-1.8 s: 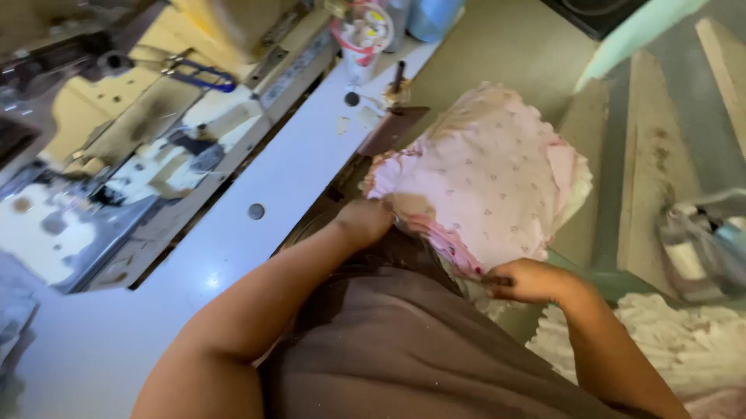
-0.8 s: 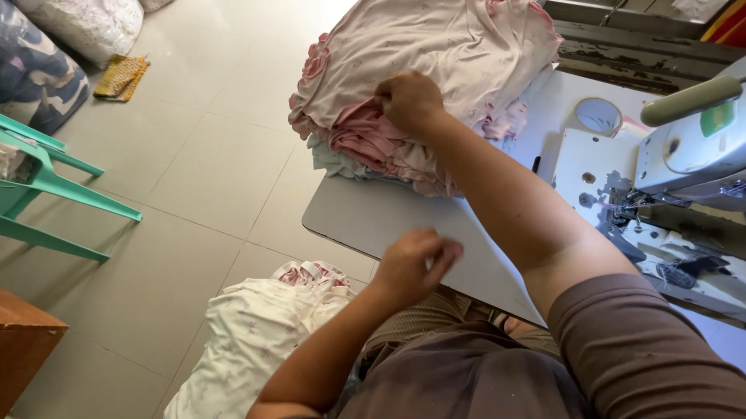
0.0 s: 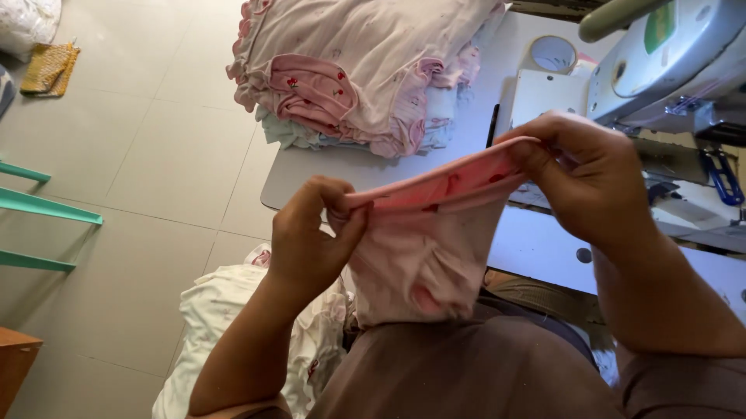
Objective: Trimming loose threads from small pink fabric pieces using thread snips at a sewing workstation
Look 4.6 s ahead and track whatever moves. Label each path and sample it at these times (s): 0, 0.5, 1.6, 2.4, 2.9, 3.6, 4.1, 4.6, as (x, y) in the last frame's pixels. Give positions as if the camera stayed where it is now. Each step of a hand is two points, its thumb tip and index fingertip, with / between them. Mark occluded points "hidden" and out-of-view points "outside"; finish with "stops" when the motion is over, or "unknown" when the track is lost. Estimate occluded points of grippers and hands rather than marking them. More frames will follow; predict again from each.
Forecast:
pale pink garment with cherry-print neckband: (425, 233) (480, 199) (527, 192) (523, 181) (515, 176) (543, 162) (498, 154) (488, 147)
left hand: (360, 205)/(347, 205) (511, 101)/(507, 98) (588, 84)/(576, 79) (588, 68)/(579, 65) (578, 97)/(579, 88) (469, 176)/(470, 170) (572, 174)/(563, 147) (558, 155)/(560, 132)
right hand: (513, 144)/(501, 145) (534, 210)/(526, 224) (582, 209)/(566, 214) (573, 202)/(556, 207) (564, 192)/(549, 211) (604, 211)/(601, 204) (562, 250)/(562, 245) (558, 234)/(560, 230)

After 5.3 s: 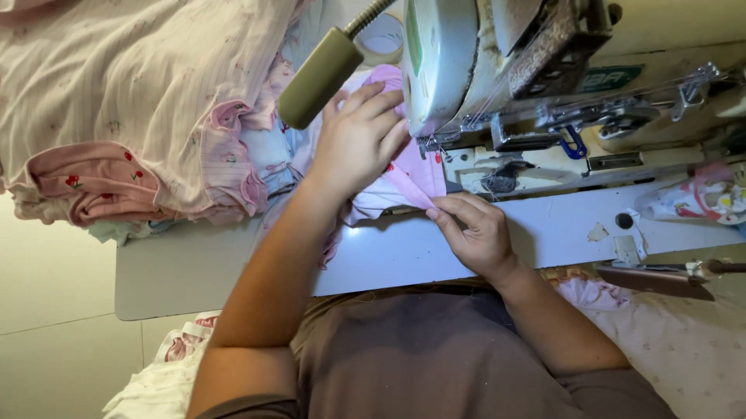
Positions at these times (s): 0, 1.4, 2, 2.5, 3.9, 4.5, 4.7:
pale pink garment with cherry-print neckband: (367, 186) (362, 208) (334, 195) (373, 188) (345, 186) (371, 189) (348, 176)
left hand: (408, 123)/(402, 127) (409, 181)/(399, 165) (406, 160)/(407, 135) (402, 111)/(403, 90) (410, 158)/(412, 139) (403, 121)/(408, 102) (394, 115)/(397, 85)
right hand: (432, 208)/(431, 208) (435, 242)/(430, 239) (440, 242)/(436, 234) (432, 208)/(430, 202) (444, 230)/(438, 224) (434, 198)/(430, 194) (435, 191)/(435, 181)

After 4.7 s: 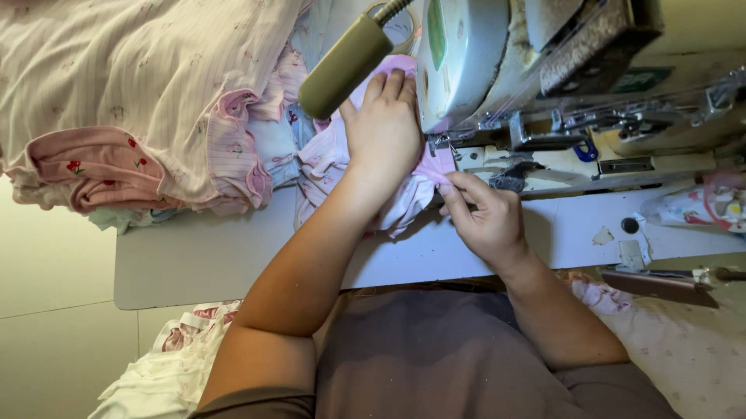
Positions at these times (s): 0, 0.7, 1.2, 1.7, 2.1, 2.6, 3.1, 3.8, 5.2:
pale pink garment with cherry-print neckband: (356, 169) (385, 174) (364, 170) (378, 168) (385, 178) (382, 183) (367, 181) (368, 175) (364, 167)
blue-handled thread snips: (584, 148) (584, 148) (584, 148) (584, 148) (584, 148) (584, 148) (584, 148) hidden (489, 215)
left hand: (404, 108)/(408, 77) (418, 179)/(409, 170) (422, 155)/(420, 129) (416, 114)/(415, 89) (372, 141)/(377, 154) (429, 181)/(425, 170) (419, 163)/(423, 148) (411, 164)/(422, 143) (373, 257)/(371, 256)
right hand: (445, 188)/(444, 178) (460, 233)/(447, 225) (455, 212)/(446, 207) (453, 189)/(447, 184) (452, 193)/(444, 181) (461, 243)/(452, 234) (456, 244)/(450, 239) (457, 233)/(452, 228) (506, 220)/(503, 205)

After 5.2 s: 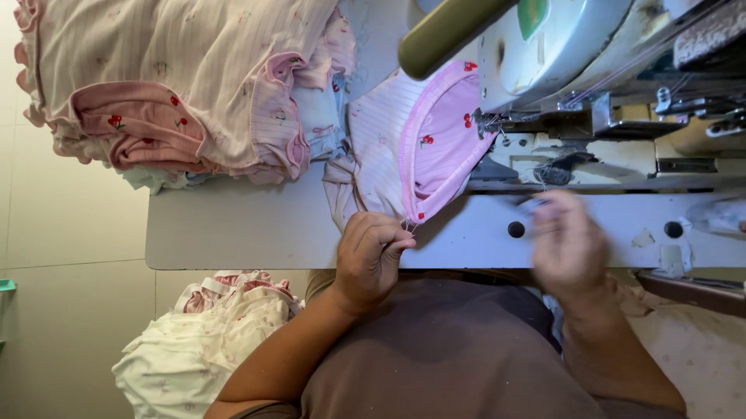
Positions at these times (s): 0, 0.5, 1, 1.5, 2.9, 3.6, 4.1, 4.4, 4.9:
pale pink garment with cherry-print neckband: (402, 145) (409, 145) (414, 171) (408, 176) (412, 158) (405, 151) (414, 154) (400, 147) (405, 150)
blue-handled thread snips: (533, 206) (458, 231) (501, 248) (463, 250) (648, 130) hidden hidden hidden hidden
left hand: (408, 239)/(405, 238) (421, 278)/(402, 271) (430, 261)/(428, 259) (426, 270)/(425, 276) (464, 163)/(461, 136) (462, 122)/(463, 97) (468, 71)/(467, 71) (473, 175)/(448, 185) (459, 156)/(465, 128)
right hand: (543, 212)/(541, 197) (459, 239)/(467, 225) (479, 254)/(493, 238) (457, 257)/(466, 246) (485, 250)/(484, 240) (478, 221)/(477, 213) (481, 186)/(477, 181) (487, 213)/(475, 206) (481, 228)/(475, 222)

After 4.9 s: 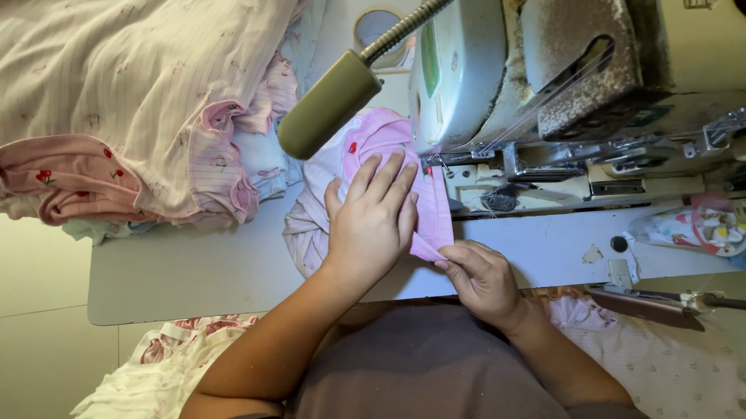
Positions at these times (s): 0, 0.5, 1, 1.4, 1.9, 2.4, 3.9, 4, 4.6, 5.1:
pale pink garment with cherry-print neckband: (361, 186) (361, 188) (381, 198) (383, 199) (386, 201) (385, 193) (359, 146) (357, 145) (327, 151) (338, 164)
left hand: (410, 194)/(413, 166) (406, 153)/(407, 125) (405, 137)/(415, 97) (406, 119)/(407, 90) (414, 105)/(408, 90) (410, 96)/(408, 89) (421, 194)/(410, 189) (400, 200)/(404, 184) (411, 80)/(421, 72) (387, 81)/(381, 74)
right hand: (439, 260)/(434, 254) (435, 225)/(431, 221) (440, 229)/(437, 223) (440, 219)/(438, 213) (437, 211)/(434, 209) (436, 202)/(432, 197) (559, 148)/(545, 134) (558, 150)/(563, 132) (569, 150)/(585, 148) (583, 193)/(579, 187)

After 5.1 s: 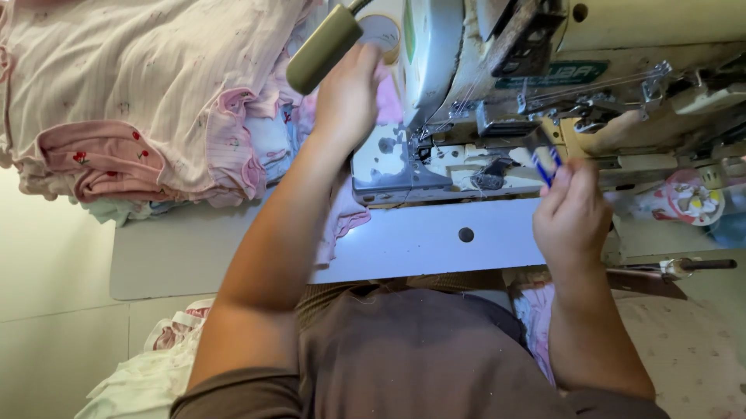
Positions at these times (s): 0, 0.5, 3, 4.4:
pale pink garment with cherry-print neckband: (340, 151) (331, 146) outside (580, 339)
blue-handled thread snips: (545, 161) (430, 159) (556, 131) (556, 131)
left hand: (383, 75)/(378, 70) (374, 166)/(379, 162) outside (410, 145)/(409, 138)
right hand: (563, 171)/(560, 167) (436, 173)/(451, 157) outside (458, 147)/(469, 131)

